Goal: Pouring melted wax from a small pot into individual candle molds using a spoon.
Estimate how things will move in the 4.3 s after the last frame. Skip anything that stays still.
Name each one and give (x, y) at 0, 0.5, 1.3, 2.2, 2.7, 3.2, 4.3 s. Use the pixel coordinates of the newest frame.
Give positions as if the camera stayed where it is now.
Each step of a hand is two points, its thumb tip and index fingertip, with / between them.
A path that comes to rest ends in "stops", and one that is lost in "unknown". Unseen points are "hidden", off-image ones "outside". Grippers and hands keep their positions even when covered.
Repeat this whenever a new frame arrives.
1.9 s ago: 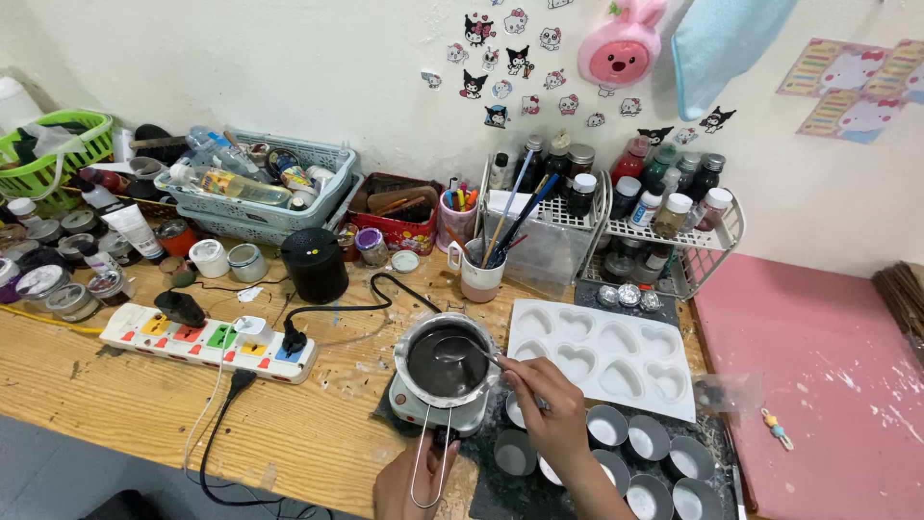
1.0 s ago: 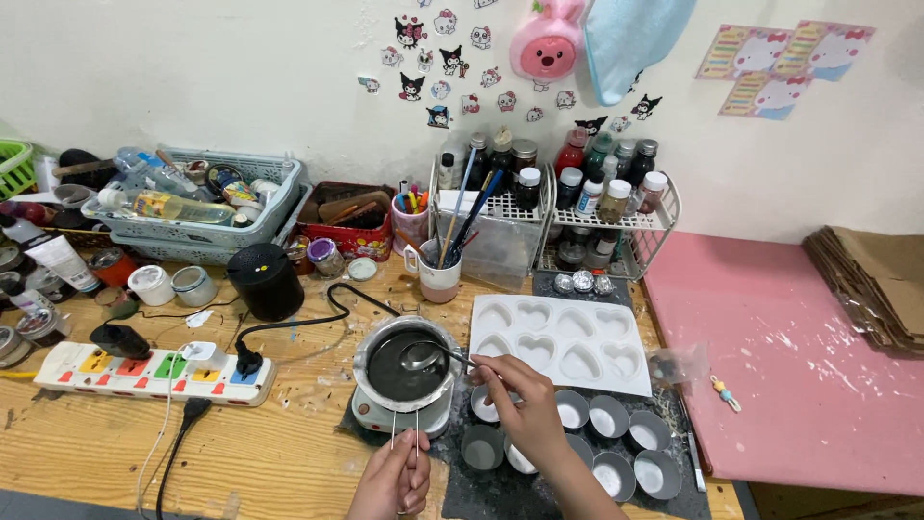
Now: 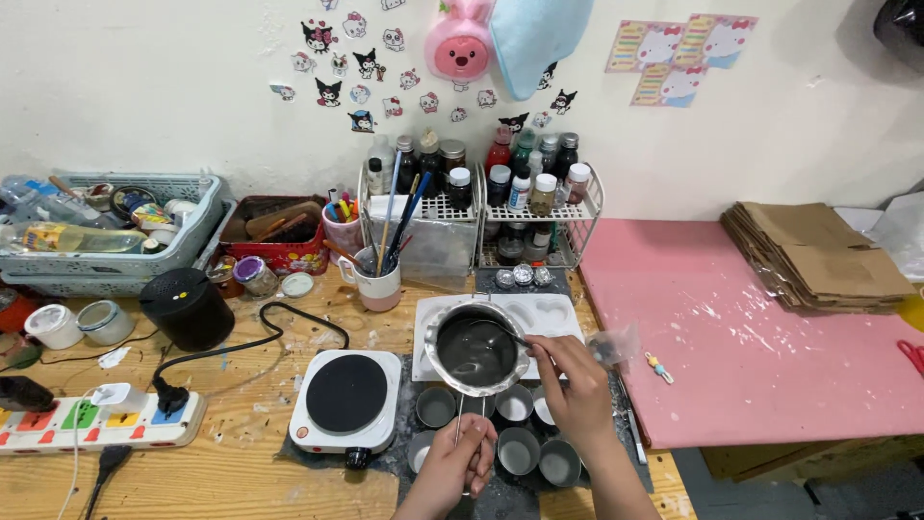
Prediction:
small steel melting pot with wire handle: (476, 348) (513, 347) (513, 341) (479, 325) (489, 330) (497, 336) (457, 325)
metal spoon: (517, 341) (549, 341) (567, 344) (605, 337) (579, 314) (540, 331) (564, 332)
left hand: (480, 422)/(491, 439) (512, 421)/(521, 439) (519, 412)/(527, 427) (490, 387)/(501, 400) (500, 396)/(510, 409) (508, 403)/(517, 416) (471, 387)/(485, 399)
right hand: (535, 350)/(528, 336) (574, 344)/(568, 335) (622, 326)/(608, 327) (629, 334)/(625, 327) (623, 316)/(613, 310) (570, 318)/(561, 316) (592, 324)/(586, 319)

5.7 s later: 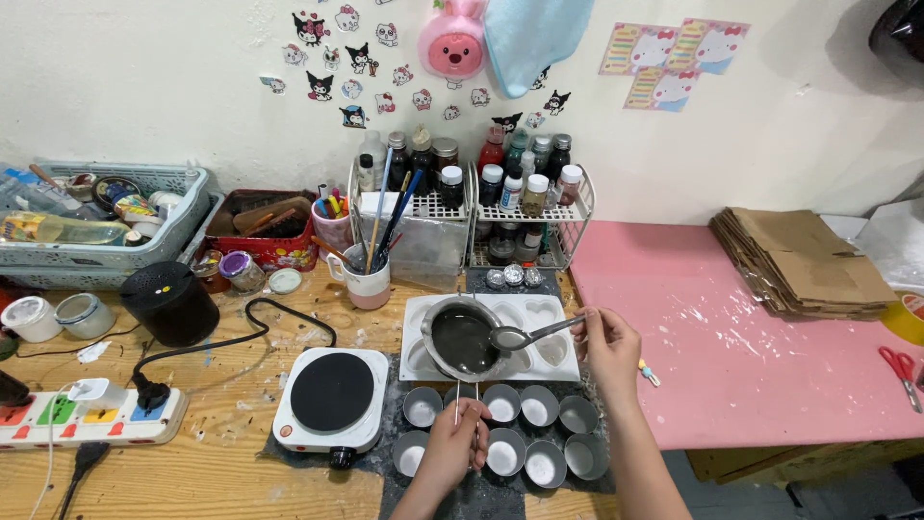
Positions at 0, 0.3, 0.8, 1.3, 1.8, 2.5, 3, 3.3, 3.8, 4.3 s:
small steel melting pot with wire handle: (465, 338) (448, 333) (445, 334) (482, 335) (498, 338) (485, 327) (484, 321) (490, 307) stops
metal spoon: (537, 332) (549, 337) (544, 332) (541, 318) (540, 341) (591, 336) (592, 324) (572, 287) (530, 298) (534, 299)
left hand: (476, 405)/(486, 418) (462, 397)/(473, 410) (459, 397)/(471, 407) (492, 401)/(501, 413) (508, 409)/(516, 417) (497, 390)/(506, 402) (494, 381)/(505, 393) (501, 367)/(510, 379) stops
right hand: (589, 311)/(578, 314) (596, 318)/(585, 320) (567, 335)/(562, 330) (573, 321)/(567, 316) (587, 318)/(574, 321) (635, 319)/(625, 320) (634, 314)/(626, 310) (620, 283)/(610, 281) (555, 278)/(547, 280) (582, 276)/(570, 280)

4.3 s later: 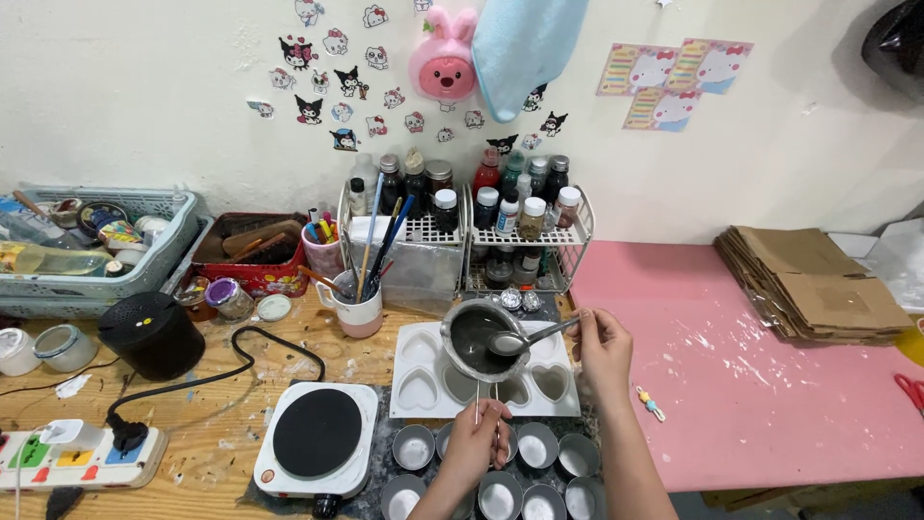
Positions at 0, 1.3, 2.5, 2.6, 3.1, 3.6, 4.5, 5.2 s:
small steel melting pot with wire handle: (485, 339) (471, 343) (463, 340) (461, 340) (456, 339) (459, 342) (433, 336) (449, 339)
metal spoon: (534, 335) (503, 341) (577, 327) (576, 324) (546, 308) (501, 342) (538, 334) (498, 327)
left hand: (497, 406)/(506, 417) (483, 407)/(494, 418) (479, 403)/(489, 416) (477, 403)/(487, 416) (473, 405)/(483, 415) (472, 408)/(484, 419) (457, 400)/(468, 408) (468, 404)/(480, 415)
right hand: (585, 312)/(572, 315) (528, 331)/(522, 326) (610, 308)/(602, 305) (604, 307)/(599, 304) (582, 307)/(572, 300) (520, 330)/(513, 331) (570, 317)/(567, 315) (527, 327)/(519, 319)

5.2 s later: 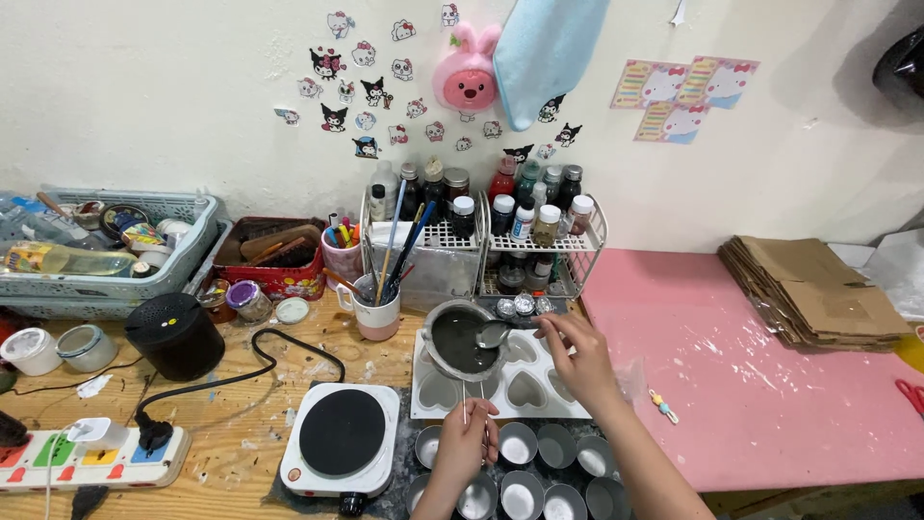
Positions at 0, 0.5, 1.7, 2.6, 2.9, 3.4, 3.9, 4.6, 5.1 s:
small steel melting pot with wire handle: (463, 339) (474, 344) (461, 341) (488, 367) (482, 367) (453, 359) (451, 360) (462, 357) (500, 354)
metal spoon: (515, 326) (512, 344) (558, 323) (529, 371) (542, 361) (564, 368) (564, 361) (565, 331) (542, 356)
left hand: (483, 402)/(494, 414) (489, 406)/(499, 419) (483, 404)/(493, 413) (504, 439)/(513, 449) (499, 435)/(510, 447) (474, 425)/(486, 434) (473, 426)/(485, 434) (482, 423)/(494, 431) (517, 420)/(528, 431)
right hand: (544, 327)/(536, 319) (543, 322)/(530, 328) (588, 318)/(582, 312) (569, 342)/(555, 348) (590, 331)/(577, 335) (609, 344)/(597, 346) (612, 337)/(600, 340) (601, 333)/(592, 326) (567, 348)/(560, 343)

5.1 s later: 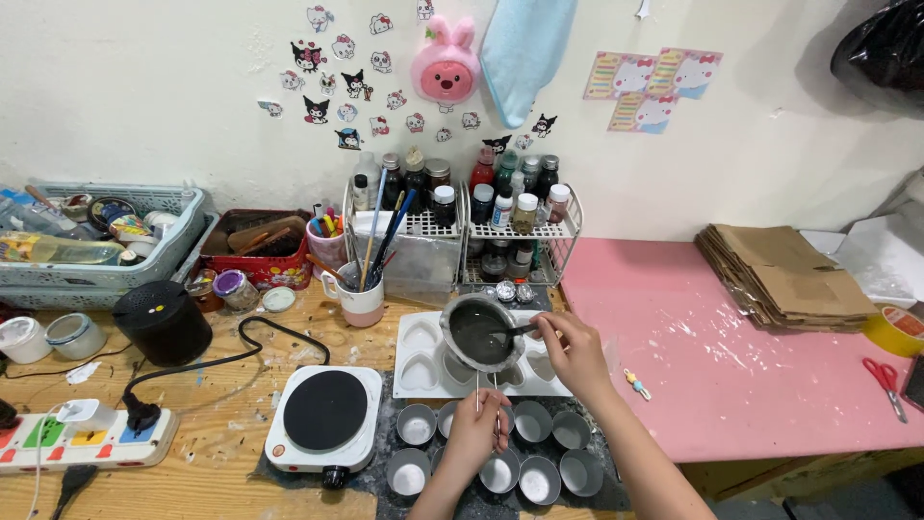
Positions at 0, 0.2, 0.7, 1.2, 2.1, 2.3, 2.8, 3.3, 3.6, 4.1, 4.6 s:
small steel melting pot with wire handle: (481, 334) (485, 333) (476, 327) (462, 329) (430, 339) (424, 343) (424, 340) (417, 333) (404, 334) (403, 340) (413, 354)
metal spoon: (517, 331) (521, 335) (561, 311) (570, 317) (549, 319) (486, 316) (458, 337) (476, 313) (493, 307) (489, 305) (442, 342)
left hand: (497, 395)/(507, 405) (500, 393)/(510, 404) (493, 387)/(503, 397) (479, 387)/(490, 397) (451, 400)/(462, 409) (447, 405)/(459, 412) (450, 402)/(462, 410) (445, 391)/(454, 396) (435, 391)/(444, 395) (434, 402)/(445, 405) (441, 418)/(452, 424)
right hand: (540, 322)/(534, 319) (557, 311)/(546, 315) (606, 293)/(594, 295) (608, 301)/(599, 302) (598, 314)/(586, 310) (525, 316)/(515, 310) (493, 304)/(483, 311) (517, 282)/(507, 287) (522, 283)/(516, 286) (510, 296)/(507, 290) (466, 332)/(460, 328)

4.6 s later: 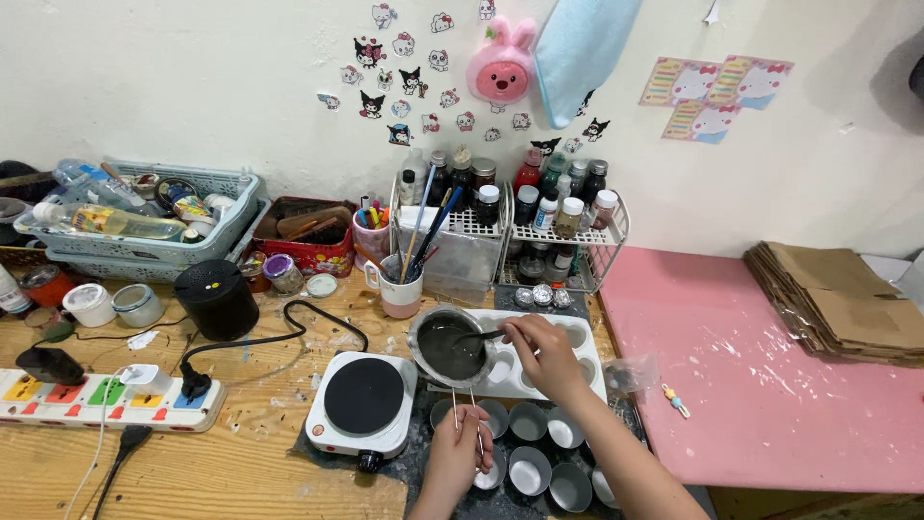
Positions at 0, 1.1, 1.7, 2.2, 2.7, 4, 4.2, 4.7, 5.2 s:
small steel melting pot with wire handle: (450, 347) (442, 350) (443, 348) (451, 342) (437, 345) (446, 340) (454, 338) (453, 334) (431, 329)
metal spoon: (484, 337) (535, 341) (513, 316) (489, 339) (528, 340) (501, 309) (487, 326) (509, 317) (533, 306)
left hand: (474, 412)/(485, 419) (466, 414)/(477, 422) (468, 411)/(478, 419) (474, 408)/(485, 416) (462, 410)/(473, 416) (470, 401)/(479, 408) (475, 401)/(484, 408) (475, 395)/(485, 402) (456, 392)/(468, 397)
right hand: (508, 329)/(502, 325) (566, 319)/(559, 322) (550, 313)/(542, 307) (527, 308)/(517, 315) (571, 311)/(560, 317) (536, 310)/(529, 307) (512, 319)/(506, 315) (552, 291)/(540, 296) (557, 293)/(553, 291)

